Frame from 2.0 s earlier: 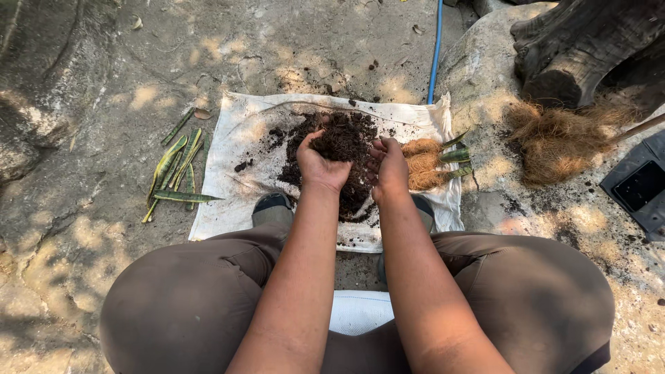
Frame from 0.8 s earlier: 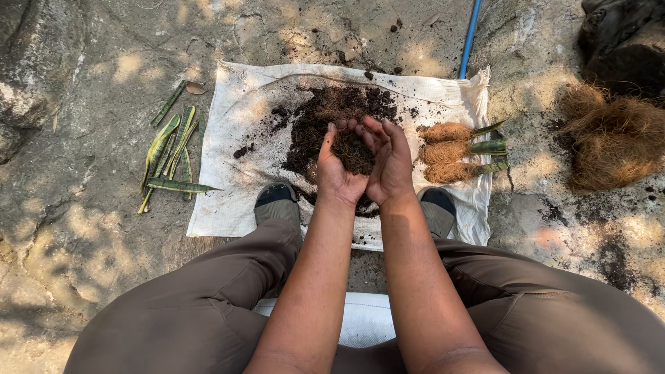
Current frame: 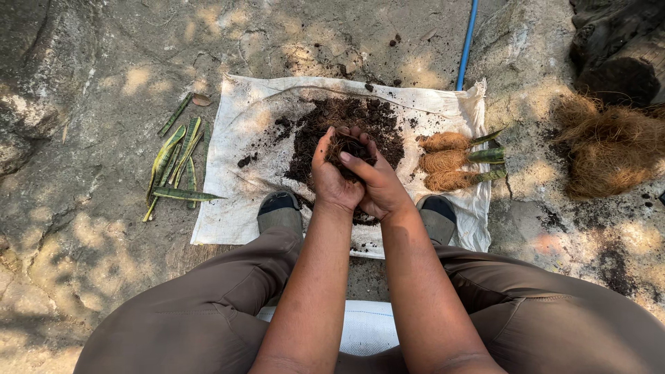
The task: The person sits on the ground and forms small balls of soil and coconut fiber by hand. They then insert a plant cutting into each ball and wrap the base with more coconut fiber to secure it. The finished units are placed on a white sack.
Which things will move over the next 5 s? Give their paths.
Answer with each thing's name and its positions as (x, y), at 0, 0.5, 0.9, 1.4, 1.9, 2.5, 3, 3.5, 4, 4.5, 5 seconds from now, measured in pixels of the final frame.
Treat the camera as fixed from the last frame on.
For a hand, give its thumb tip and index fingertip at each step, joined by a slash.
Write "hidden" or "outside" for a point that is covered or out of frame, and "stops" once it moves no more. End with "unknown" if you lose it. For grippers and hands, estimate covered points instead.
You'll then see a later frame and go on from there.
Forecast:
left hand: (328, 132)/(344, 133) (343, 129)/(361, 130) (337, 131)/(361, 134) (325, 134)/(358, 137) (325, 132)/(349, 136) (323, 134)/(347, 138) (328, 126)/(354, 121) (321, 130)/(334, 132) (333, 127)/(345, 123) (317, 127)/(339, 120) (335, 130)/(357, 134)
right hand: (351, 151)/(350, 134) (360, 142)/(355, 135) (347, 152)/(347, 144) (364, 142)/(350, 144) (348, 151)/(349, 143) (353, 149)/(346, 144) (383, 136)/(364, 132) (385, 140)/(368, 135) (383, 140)/(370, 134) (381, 133)/(353, 128) (356, 146)/(350, 136)

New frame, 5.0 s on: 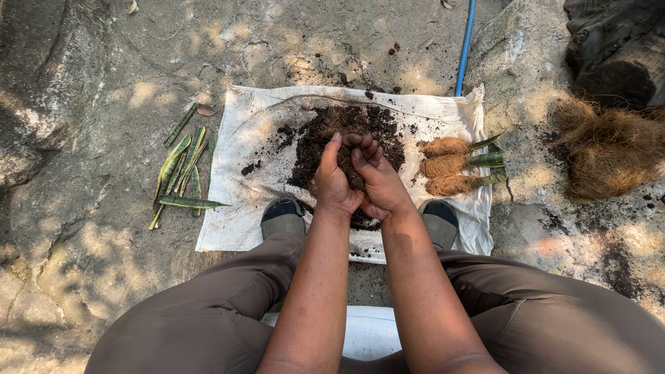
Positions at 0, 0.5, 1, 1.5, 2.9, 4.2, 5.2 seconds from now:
dark ball of soil and coconut fiber: (349, 165) (348, 164) (346, 164) (342, 165) (339, 164) (334, 158) (355, 166)
left hand: (335, 138)/(357, 141) (333, 136)/(357, 141) (323, 134)/(349, 146) (310, 138)/(346, 149) (320, 139)/(342, 137) (313, 125)/(328, 126) (341, 129)/(368, 137)
right hand: (356, 153)/(350, 143) (353, 150)/(347, 144) (347, 158)/(342, 142) (344, 164)/(340, 141) (343, 151)/(337, 144) (360, 141)/(339, 128) (357, 146)/(357, 142)

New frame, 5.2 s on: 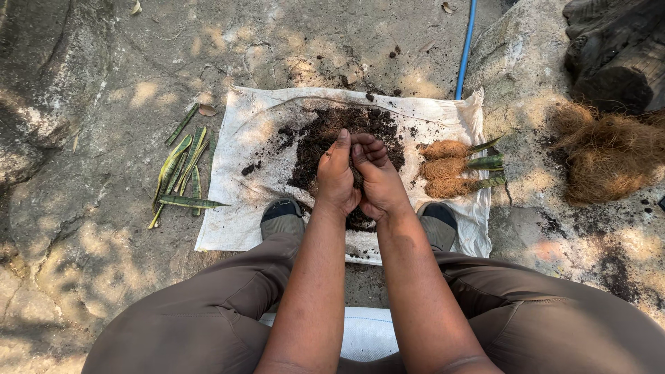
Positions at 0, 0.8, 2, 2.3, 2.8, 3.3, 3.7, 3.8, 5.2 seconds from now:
dark ball of soil and coconut fiber: (355, 167) (331, 165) (329, 160) (348, 164) (345, 161) (348, 164) (346, 162) (344, 159) (348, 168)
left hand: (341, 130)/(368, 138) (310, 140)/(332, 152) (303, 137)/(330, 135) (328, 131)/(357, 139) (326, 131)/(359, 133) (327, 132)/(361, 137) (329, 133)/(356, 135) (324, 133)/(353, 133) (332, 138)/(359, 142)
right hand: (357, 148)/(358, 143) (327, 172)/(330, 153) (346, 158)/(331, 151) (349, 154)/(345, 147) (358, 149)/(346, 141) (355, 153)/(354, 142) (350, 152)/(350, 139) (352, 153)/(350, 138) (349, 148)/(350, 146)

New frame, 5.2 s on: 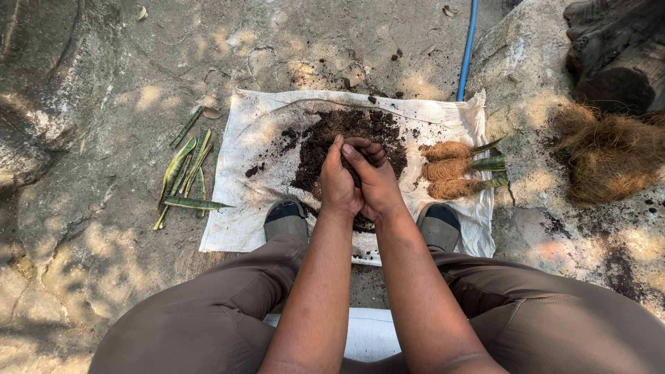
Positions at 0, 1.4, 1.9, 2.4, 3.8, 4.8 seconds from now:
dark ball of soil and coconut fiber: (351, 168) (349, 168) (338, 163) (336, 159) (331, 165) (339, 167)
left hand: (336, 139)/(363, 143) (334, 141)/(357, 146) (323, 141)/(346, 146) (321, 141)/(345, 141) (315, 153)/(335, 144) (323, 146)/(344, 142)
right hand: (352, 149)/(353, 147) (350, 154)/(347, 145) (337, 159)/(338, 148) (333, 159)/(332, 152) (330, 170)/(330, 157) (347, 154)/(339, 149)

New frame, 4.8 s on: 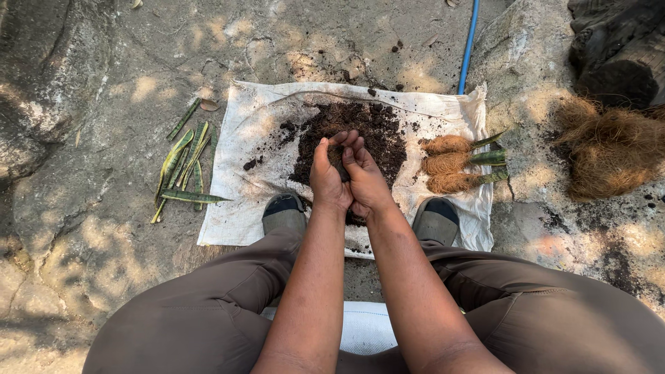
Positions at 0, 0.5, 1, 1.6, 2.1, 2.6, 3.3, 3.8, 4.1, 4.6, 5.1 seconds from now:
left hand: (322, 139)/(343, 134) (329, 135)/(353, 134) (334, 133)/(362, 135) (324, 133)/(363, 139) (309, 141)/(364, 139) (305, 144)/(356, 132) (305, 142)/(346, 131) (316, 134)/(331, 130) (315, 139)/(326, 139) (316, 135)/(348, 121) (325, 141)/(351, 136)
right hand: (346, 147)/(338, 142) (351, 143)/(344, 138) (350, 142)/(346, 140) (346, 145)/(347, 146) (342, 154)/(347, 145) (339, 160)/(346, 144) (335, 161)/(342, 142) (372, 135)/(353, 128) (361, 140)/(348, 132) (353, 154)/(334, 147) (335, 155)/(334, 148)

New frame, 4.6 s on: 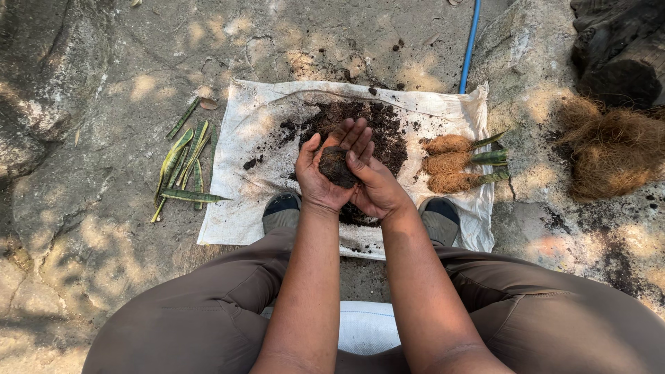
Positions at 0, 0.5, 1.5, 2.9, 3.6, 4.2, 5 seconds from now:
left hand: (316, 134)/(349, 121) (326, 140)/(351, 136) (324, 140)/(349, 136) (319, 142)/(344, 133) (318, 132)/(355, 136) (305, 134)/(353, 142) (288, 142)/(349, 144)
right hand: (353, 154)/(335, 147) (335, 155)/(334, 147) (335, 153)/(334, 150) (339, 156)/(334, 149) (340, 152)/(338, 149) (341, 153)/(335, 153) (327, 169)/(330, 157)

